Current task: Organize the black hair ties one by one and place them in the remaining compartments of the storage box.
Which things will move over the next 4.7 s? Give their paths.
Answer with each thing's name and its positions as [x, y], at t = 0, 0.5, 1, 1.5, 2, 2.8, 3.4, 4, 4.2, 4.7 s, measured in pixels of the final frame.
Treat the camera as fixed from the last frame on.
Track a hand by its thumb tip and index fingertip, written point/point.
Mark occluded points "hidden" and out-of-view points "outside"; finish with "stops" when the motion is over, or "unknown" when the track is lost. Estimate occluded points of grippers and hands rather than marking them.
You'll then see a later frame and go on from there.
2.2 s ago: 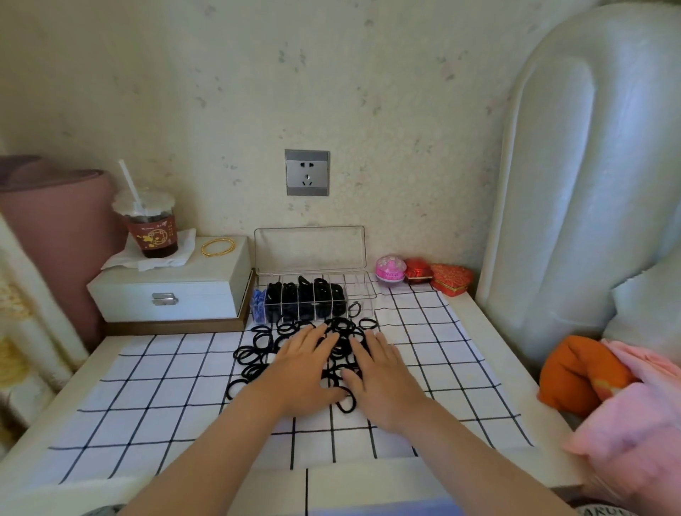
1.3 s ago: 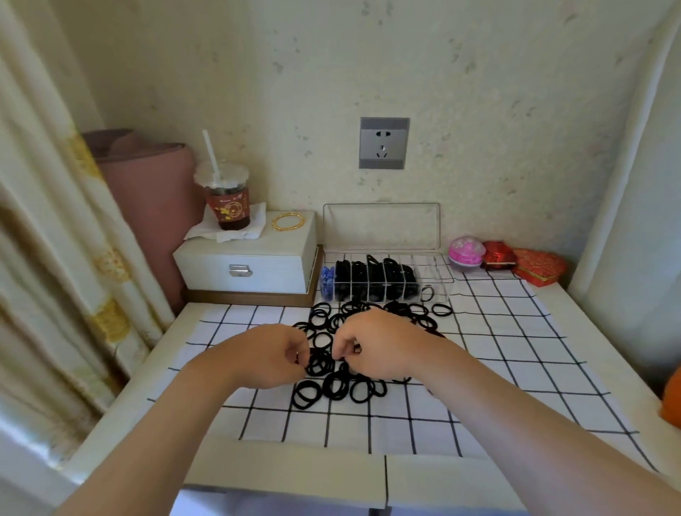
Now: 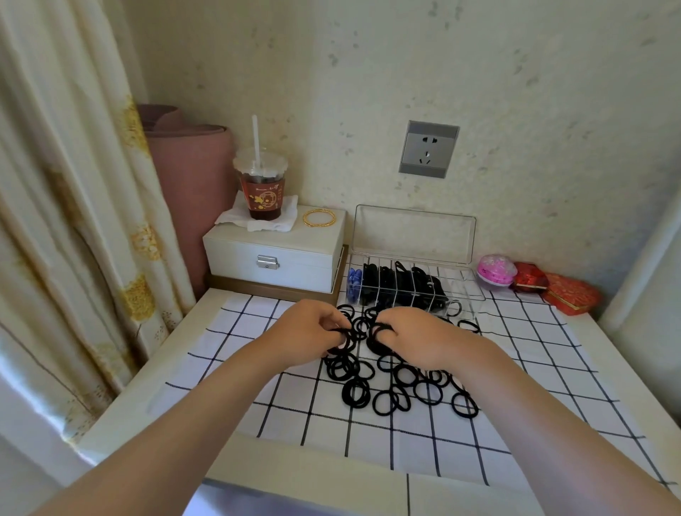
bunch of black hair ties: [375, 337] [370, 322] [375, 321] [377, 321] [373, 330] [320, 304] [360, 313] [396, 322] [398, 318] [434, 309]
left hand: [343, 336]/[353, 328] [369, 327]/[369, 318] [365, 328]/[372, 320] [373, 318]/[383, 320] [373, 319]/[385, 321] [318, 299]/[331, 296] [346, 307]/[357, 299] [403, 308]/[406, 310] [400, 316]/[407, 307] [431, 304]/[426, 295]
right hand: [374, 330]/[388, 343] [367, 309]/[363, 320] [380, 304]/[377, 308] [370, 311]/[371, 315] [371, 318]/[370, 317] [336, 363]/[327, 351] [377, 310]/[371, 315] [403, 312]/[397, 322] [403, 312]/[400, 319] [437, 307]/[426, 308]

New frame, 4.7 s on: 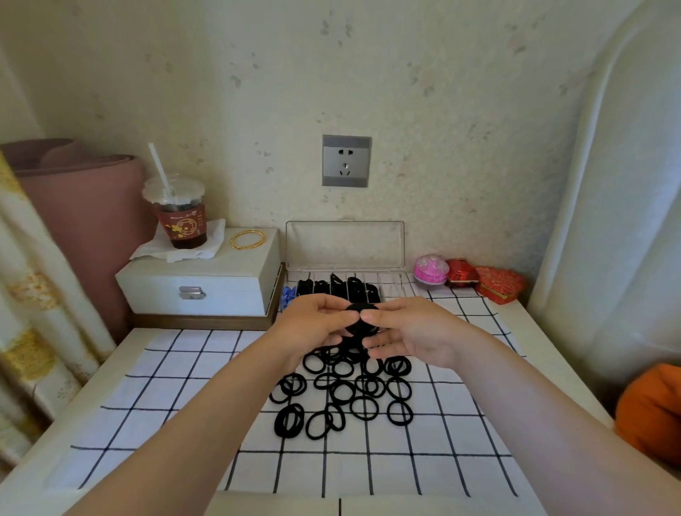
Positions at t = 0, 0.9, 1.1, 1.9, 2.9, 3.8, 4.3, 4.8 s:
bunch of black hair ties: [361, 320] [395, 275] [390, 284] [387, 301] [387, 303] [379, 305] stops
bunch of black hair ties: hidden hidden hidden hidden hidden hidden [352, 345] [354, 324]
left hand: [356, 315]/[353, 306] [365, 283]/[369, 274] [369, 287]/[373, 274] [380, 293]/[382, 274] [367, 304]/[374, 289] [333, 327]/[339, 327] [345, 359]/[358, 340] [344, 325]/[328, 338]
right hand: [361, 318]/[354, 319] [387, 271]/[390, 273] [387, 283]/[393, 291] [400, 296]/[393, 309] [399, 297]/[381, 295] [375, 326]/[352, 327] [369, 345]/[368, 346] [370, 320]/[362, 324]

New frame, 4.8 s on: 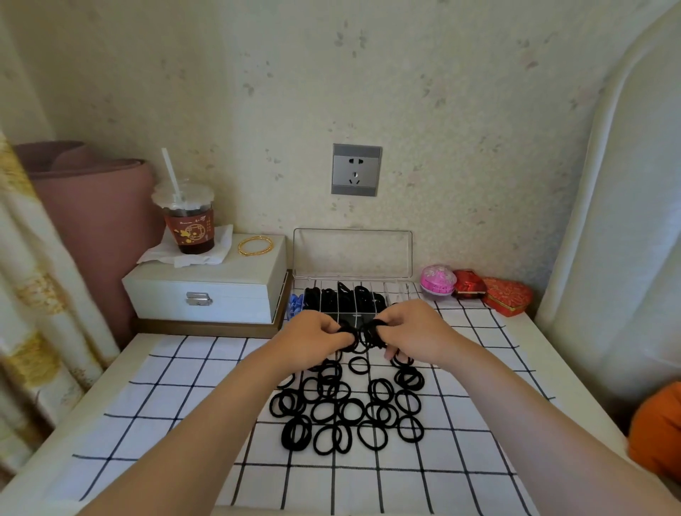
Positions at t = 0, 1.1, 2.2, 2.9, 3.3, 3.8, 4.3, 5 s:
bunch of black hair ties: [362, 334] [344, 330] [409, 281] [392, 293] [394, 298] [394, 303] stops
left hand: [352, 335]/[336, 348] [344, 329]/[350, 329] [368, 284]/[374, 279] [390, 291]/[392, 272] [387, 292]/[391, 275] [391, 301]/[394, 283] [367, 287]/[377, 276] [296, 407]/[285, 351]
right hand: [378, 331]/[370, 334] [346, 329]/[346, 332] [404, 278]/[406, 279] [399, 295]/[399, 299] [416, 289]/[392, 286] [412, 286]/[396, 283] [400, 288]/[386, 283] [304, 380]/[292, 346]

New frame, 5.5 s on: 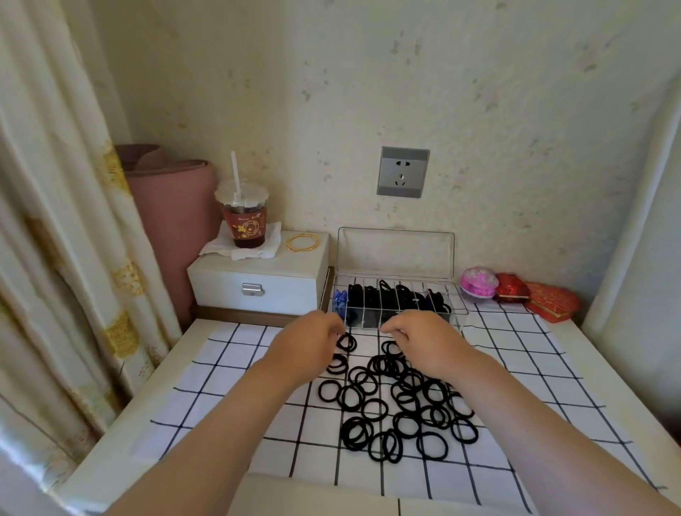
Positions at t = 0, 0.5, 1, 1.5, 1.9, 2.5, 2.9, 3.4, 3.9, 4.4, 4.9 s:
bunch of black hair ties: hidden [388, 350] [337, 348] [335, 366] [333, 364] [325, 371] [351, 385] [360, 385] [370, 341] [375, 344] [372, 335]
left hand: [336, 328]/[345, 326] [331, 338]/[332, 340] [335, 342]/[349, 338] [331, 352]/[338, 352] [331, 362]/[350, 361] [325, 362]/[332, 363] [336, 385]/[359, 384] [352, 392]/[358, 391] [351, 341]/[362, 335] [375, 351]/[387, 350] [363, 333]/[367, 331]
right hand: [394, 329]/[378, 327] [392, 344]/[391, 350] [382, 348]/[370, 348] [394, 355]/[382, 360] [387, 342]/[371, 345] [377, 352]/[366, 352] [371, 369]/[350, 373] [371, 366]/[387, 371] [385, 340]/[371, 341] [389, 344]/[369, 342] [389, 335]/[368, 335]

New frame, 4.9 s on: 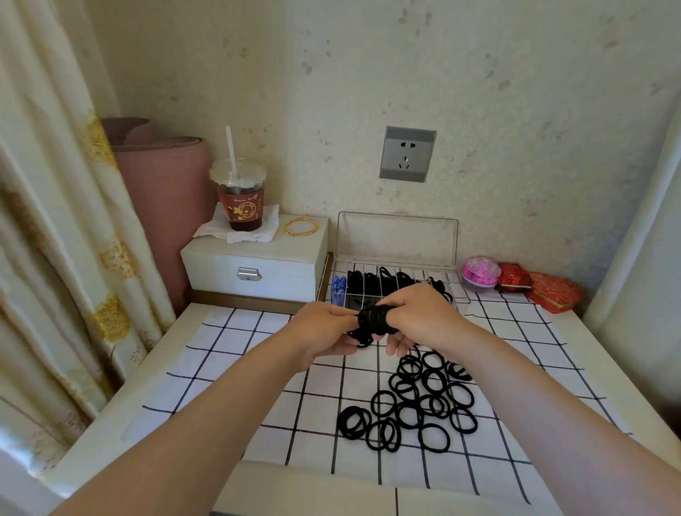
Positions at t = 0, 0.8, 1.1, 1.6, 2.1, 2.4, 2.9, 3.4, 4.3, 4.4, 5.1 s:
bunch of black hair ties: [371, 322] [376, 333] [381, 322] [410, 318] [463, 289] [462, 284] [449, 292] [456, 292] [456, 303] stops
left hand: [363, 321]/[367, 318] [375, 328]/[389, 323] [377, 317]/[387, 305] [407, 301]/[410, 305] [446, 283]/[455, 276] [437, 283]/[441, 271] [445, 291]/[448, 268] [451, 295]/[454, 274] [451, 304]/[457, 274] [449, 306]/[456, 280] [382, 447]/[376, 407]
right hand: [390, 323]/[368, 323] [377, 335]/[374, 338] [381, 310]/[375, 317] [408, 306]/[402, 311] [458, 283]/[457, 286] [458, 279]/[462, 289] [454, 291]/[458, 294] [468, 289]/[449, 284] [468, 300]/[451, 285] [467, 300]/[450, 289] [392, 406]/[382, 359]

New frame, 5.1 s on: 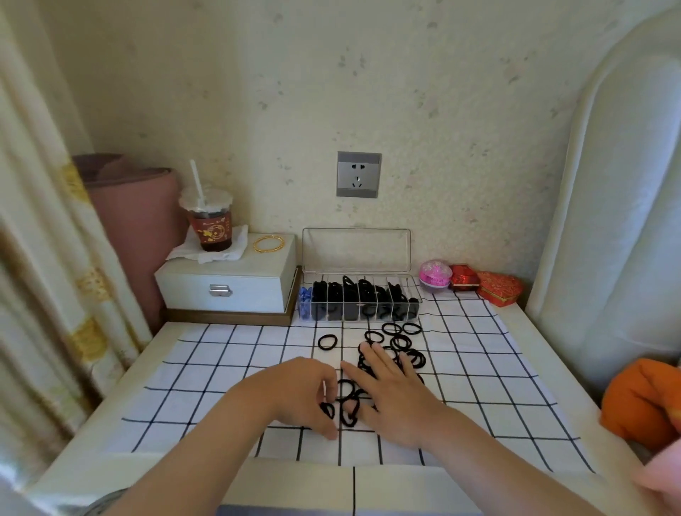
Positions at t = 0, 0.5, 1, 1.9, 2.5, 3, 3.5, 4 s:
bunch of black hair ties: [327, 409] [333, 364] [324, 343] [332, 344] [332, 372] [349, 344] [347, 360] [348, 336]
left hand: [339, 433]/[335, 400] [343, 376]/[348, 352] [329, 348]/[333, 333] [335, 343]/[339, 335] [334, 367]/[340, 365] [328, 338]/[336, 339] [336, 352]/[347, 348] [338, 327]/[338, 323]
right hand: [351, 399]/[343, 358] [376, 337]/[358, 312] [379, 339]/[382, 345] [369, 344]/[368, 346] [373, 337]/[360, 338] [371, 334]/[356, 341] [369, 355]/[365, 357] [359, 337]/[354, 336]

